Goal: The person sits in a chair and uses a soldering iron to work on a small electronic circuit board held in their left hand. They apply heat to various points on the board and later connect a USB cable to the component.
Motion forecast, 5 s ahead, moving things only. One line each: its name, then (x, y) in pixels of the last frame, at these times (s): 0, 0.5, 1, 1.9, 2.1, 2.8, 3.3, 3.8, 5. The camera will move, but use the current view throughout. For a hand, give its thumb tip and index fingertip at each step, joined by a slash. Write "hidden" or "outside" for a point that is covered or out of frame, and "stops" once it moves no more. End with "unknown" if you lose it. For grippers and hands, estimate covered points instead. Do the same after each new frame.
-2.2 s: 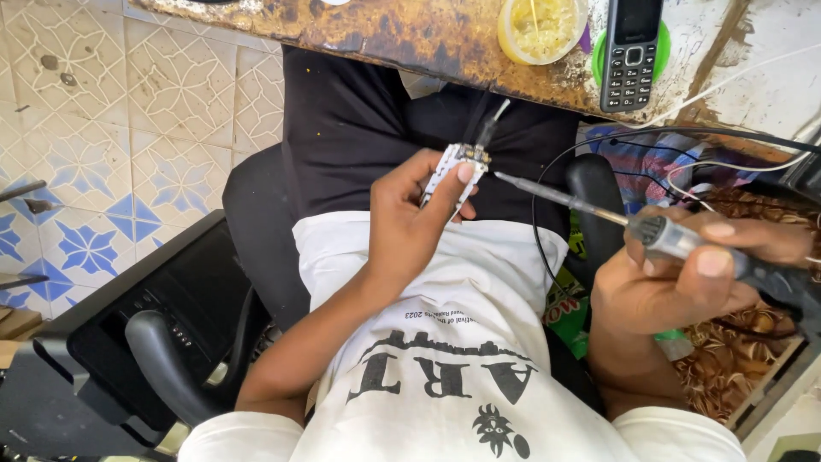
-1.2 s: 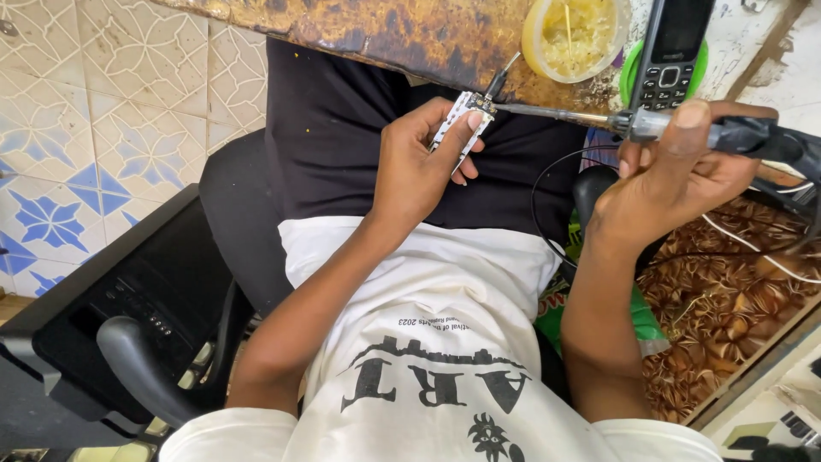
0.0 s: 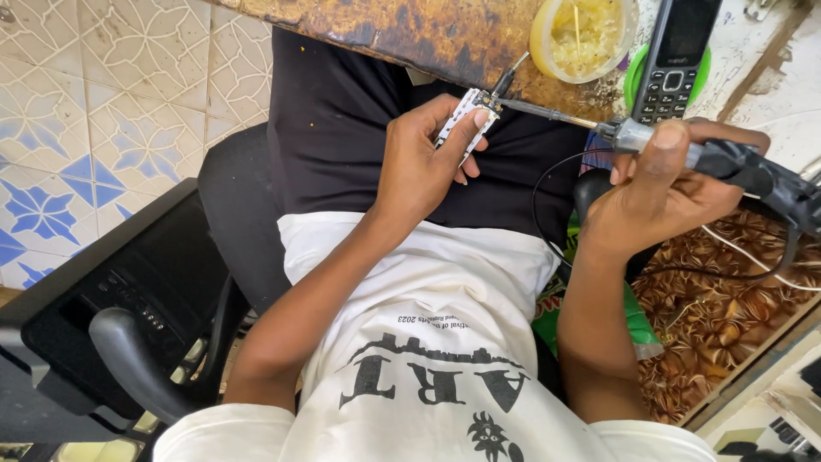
grey and black soldering iron: (638, 137) (633, 139) (588, 123) (399, 6) (483, 61) (537, 46) (537, 41) (674, 189) (578, 202)
small white circuit board with USB plug: (468, 122) (468, 123) (469, 123) (489, 115) (484, 119) (466, 135) stops
left hand: (482, 112)/(482, 138) (483, 112)/(481, 138) (484, 113)/(483, 137) (446, 131)/(428, 151) (456, 129)/(445, 138) (485, 122)/(480, 142) (485, 123)/(483, 142) (482, 123)/(482, 143) (475, 123)/(484, 133)
right hand: (667, 141)/(676, 161) (669, 145)/(702, 126) (598, 149)/(622, 125) (389, 94)/(358, 16) (430, 156)/(441, 74) (540, 86)/(520, 40) (545, 82)/(527, 31) (719, 219)/(709, 199) (576, 234)/(582, 215)

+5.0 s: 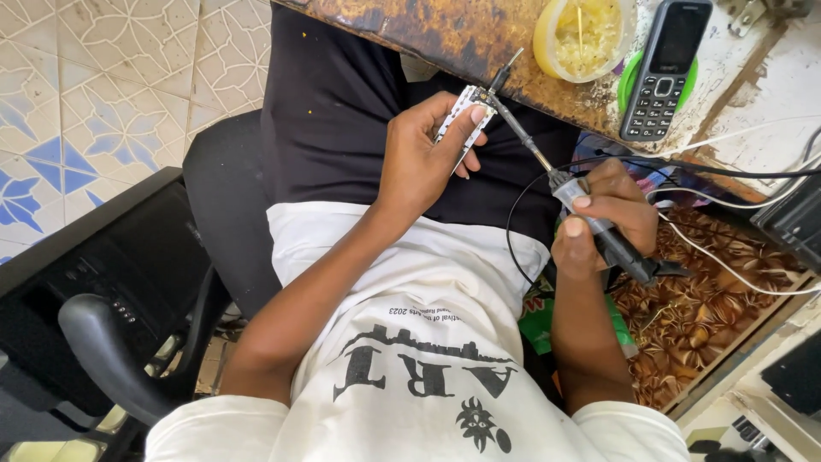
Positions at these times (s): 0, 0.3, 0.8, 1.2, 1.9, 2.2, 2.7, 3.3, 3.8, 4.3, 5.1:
right hand: (570, 225)/(575, 208) (573, 224)/(574, 208) (576, 224)/(579, 206) (574, 225)/(578, 208) (580, 220)/(583, 204) (589, 213)/(592, 197) (580, 214)/(584, 201) (585, 217)/(591, 203) (576, 217)/(582, 204) stops

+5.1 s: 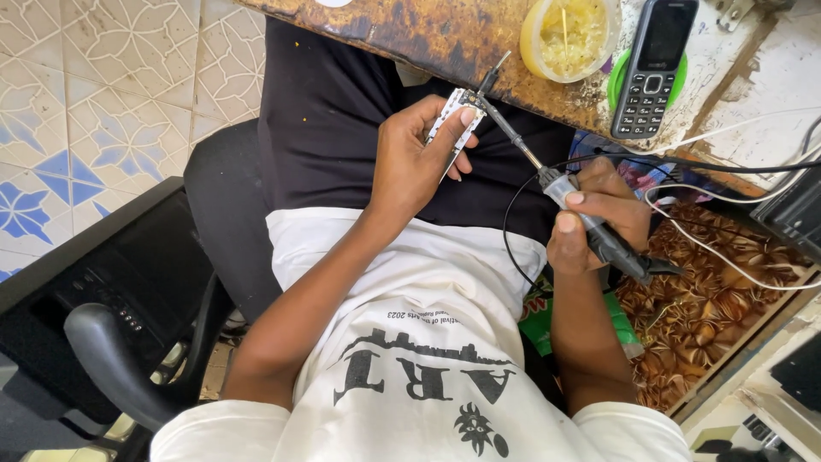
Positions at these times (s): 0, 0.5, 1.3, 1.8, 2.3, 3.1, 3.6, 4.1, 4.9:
grey and black soldering iron: (561, 190) (559, 191) (558, 194) (569, 192) (567, 192) (589, 186) (547, 66) (519, 40) (608, 185)
right hand: (564, 215)/(569, 203) (563, 217)/(568, 204) (559, 221)/(564, 204) (571, 225)/(576, 207) (572, 216)/(578, 202) (597, 208)/(603, 194) (561, 122)/(563, 65) (529, 94)/(530, 31) (630, 196)/(641, 190)

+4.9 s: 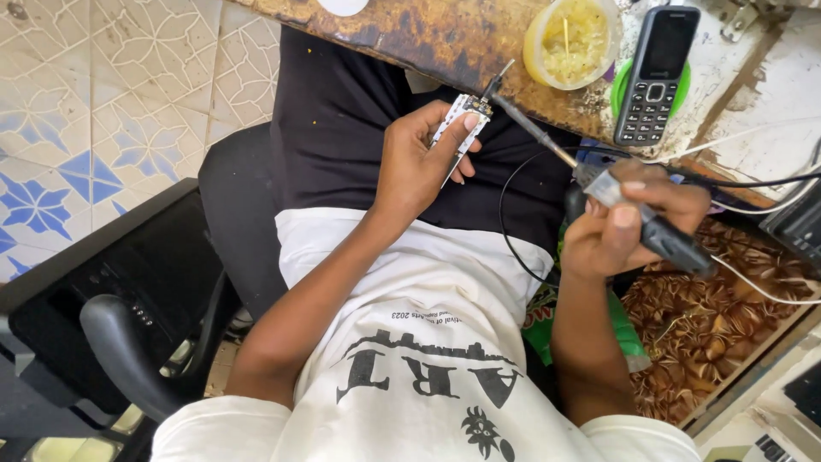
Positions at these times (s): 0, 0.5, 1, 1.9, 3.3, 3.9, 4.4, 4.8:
grey and black soldering iron: (604, 189) (579, 196) (570, 193) (568, 198) (571, 190) stops
right hand: (625, 199)/(636, 194) (590, 213)/(595, 203) (579, 212)/(585, 201) (577, 220)/(581, 207) (583, 210)/(586, 199) (571, 212)/(579, 202) (584, 209)/(590, 197) (584, 208)/(590, 197)

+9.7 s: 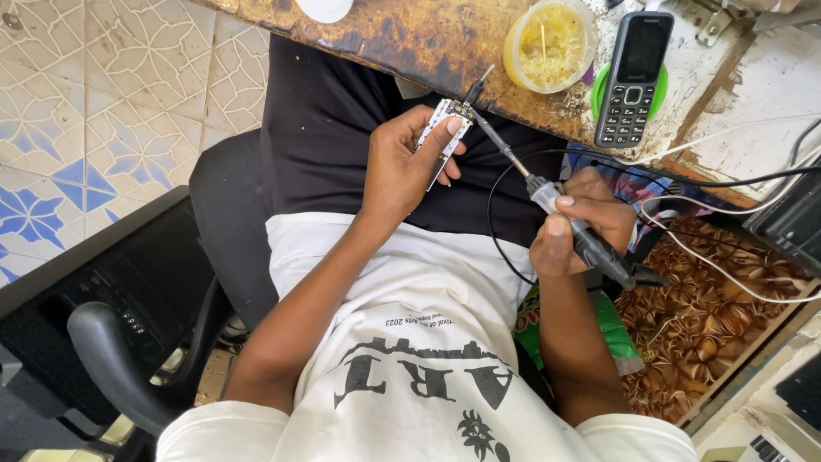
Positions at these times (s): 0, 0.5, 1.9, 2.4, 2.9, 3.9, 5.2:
grey and black soldering iron: (546, 198) (546, 198) (548, 196) (543, 194) (539, 196) (617, 210) (597, 256)
small white circuit board with USB plug: (444, 133) (443, 134) (444, 133) (444, 133) (443, 134) (490, 209) (532, 287)
left hand: (456, 120)/(462, 131) (456, 121)/(462, 132) (455, 121)/(462, 129) (456, 122)/(462, 131) (456, 121)/(461, 131) (483, 223)/(493, 188) (525, 291)/(529, 296)
right hand: (558, 215)/(562, 205) (551, 219)/(558, 208) (557, 215)/(564, 204) (551, 213)/(556, 201) (545, 214)/(554, 205) (609, 242)/(631, 218) (565, 275)/(581, 273)

